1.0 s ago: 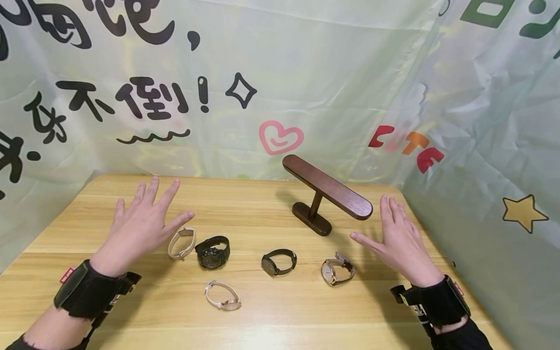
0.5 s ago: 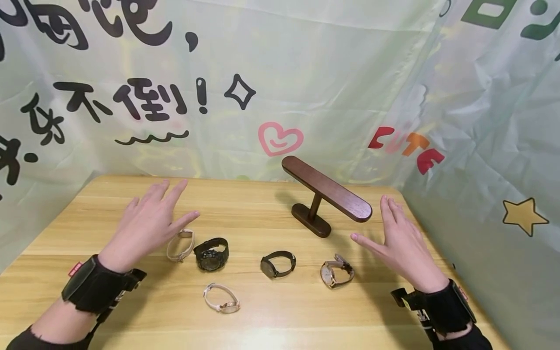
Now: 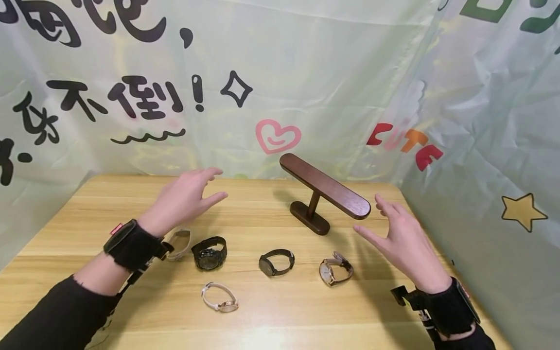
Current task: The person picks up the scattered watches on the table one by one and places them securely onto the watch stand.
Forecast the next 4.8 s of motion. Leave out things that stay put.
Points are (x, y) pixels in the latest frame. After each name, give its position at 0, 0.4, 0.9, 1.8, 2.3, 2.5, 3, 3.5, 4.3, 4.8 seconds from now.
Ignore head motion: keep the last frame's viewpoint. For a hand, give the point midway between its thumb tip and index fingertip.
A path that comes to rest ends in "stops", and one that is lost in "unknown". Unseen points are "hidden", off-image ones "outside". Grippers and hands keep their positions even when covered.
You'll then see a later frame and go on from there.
dark wooden T-bar watch stand: (319, 189) (319, 189) (319, 189) (319, 188) (319, 187) (319, 188) (314, 186) (303, 185) (284, 184) (274, 183)
left hand: (227, 183) (256, 171) (283, 161) (291, 162) (293, 163) (292, 164) (285, 164) (270, 165) (247, 169) (236, 172)
right hand: (372, 212) (369, 212) (367, 212) (367, 212) (367, 212) (367, 211) (366, 206) (354, 202) (339, 193) (329, 190)

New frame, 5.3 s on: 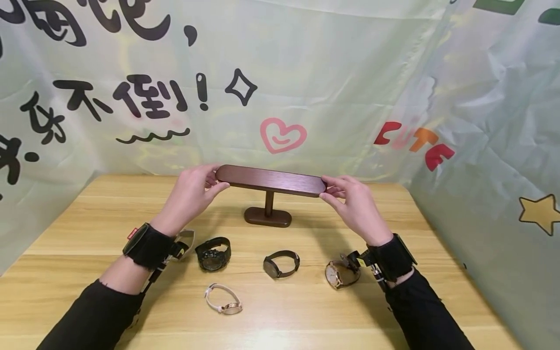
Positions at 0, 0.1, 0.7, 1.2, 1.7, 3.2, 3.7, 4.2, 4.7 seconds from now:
dark wooden T-bar watch stand: (270, 185) (268, 184) (261, 185) stops
left hand: (229, 177) (227, 178) (219, 181) (216, 183) stops
right hand: (327, 187) (326, 187) (319, 185) (316, 184) (316, 185) (316, 186) (316, 186) (318, 191) (310, 215)

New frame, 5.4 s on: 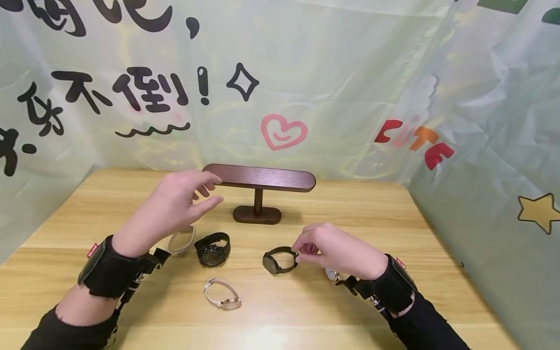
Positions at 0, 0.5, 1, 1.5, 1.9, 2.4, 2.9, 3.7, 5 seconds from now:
left hand: (224, 193) (233, 209) (236, 219) (238, 224) (239, 225) (238, 225) (238, 225) (241, 230) (279, 254)
right hand: (300, 259) (293, 275) (292, 277) (290, 278) (290, 275) (288, 268) (291, 261) (290, 259) (293, 256)

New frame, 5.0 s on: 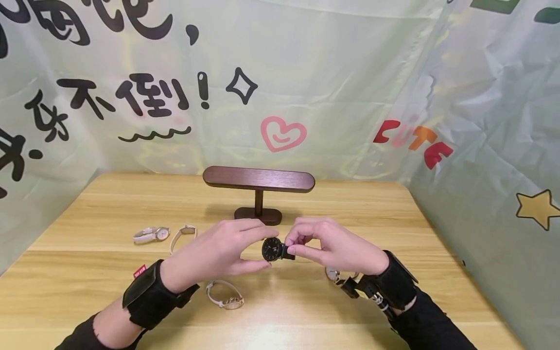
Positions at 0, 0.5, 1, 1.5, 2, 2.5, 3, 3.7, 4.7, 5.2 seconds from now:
slim black watch with round dark dial: (275, 250) (272, 244) (270, 230) (273, 228) (278, 233) (281, 236) (280, 241) (278, 243) (262, 222) (246, 211)
left hand: (278, 253) (276, 250) (276, 236) (282, 233) (287, 235) (288, 240) (287, 245) (287, 247) (270, 226) (254, 215)
right hand: (293, 255) (292, 249) (291, 232) (295, 225) (298, 224) (298, 224) (295, 228) (291, 230) (312, 199) (311, 188)

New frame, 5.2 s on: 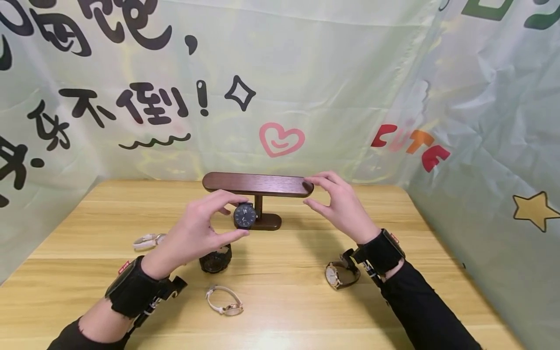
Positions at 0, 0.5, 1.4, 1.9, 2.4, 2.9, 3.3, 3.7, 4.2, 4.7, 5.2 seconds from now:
slim black watch with round dark dial: (245, 216) (226, 208) (192, 192) (194, 183) (206, 181) (217, 181) (223, 181) (233, 181) (245, 182) (252, 182) (252, 182)
left hand: (253, 220) (233, 212) (199, 194) (201, 185) (213, 183) (223, 184) (230, 184) (240, 185) (252, 186) (257, 186) (257, 187)

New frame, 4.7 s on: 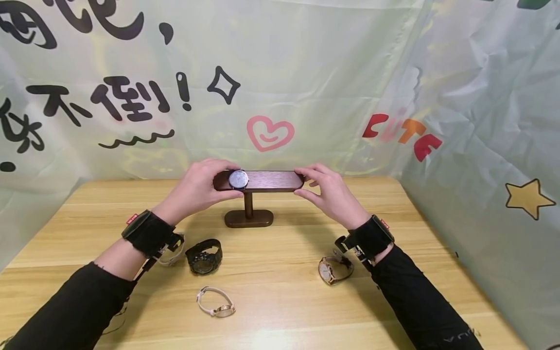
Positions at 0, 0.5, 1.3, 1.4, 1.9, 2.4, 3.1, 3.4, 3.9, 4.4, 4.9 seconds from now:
left hand: (245, 183) (245, 184) (247, 185) (247, 184) (241, 185) (230, 194) (215, 222) (212, 230) (195, 251) (191, 259) (190, 263)
right hand: (299, 182) (299, 183) (301, 184) (301, 184) (301, 187) (293, 196) (282, 217) (275, 228) (264, 247) (258, 262) (255, 268)

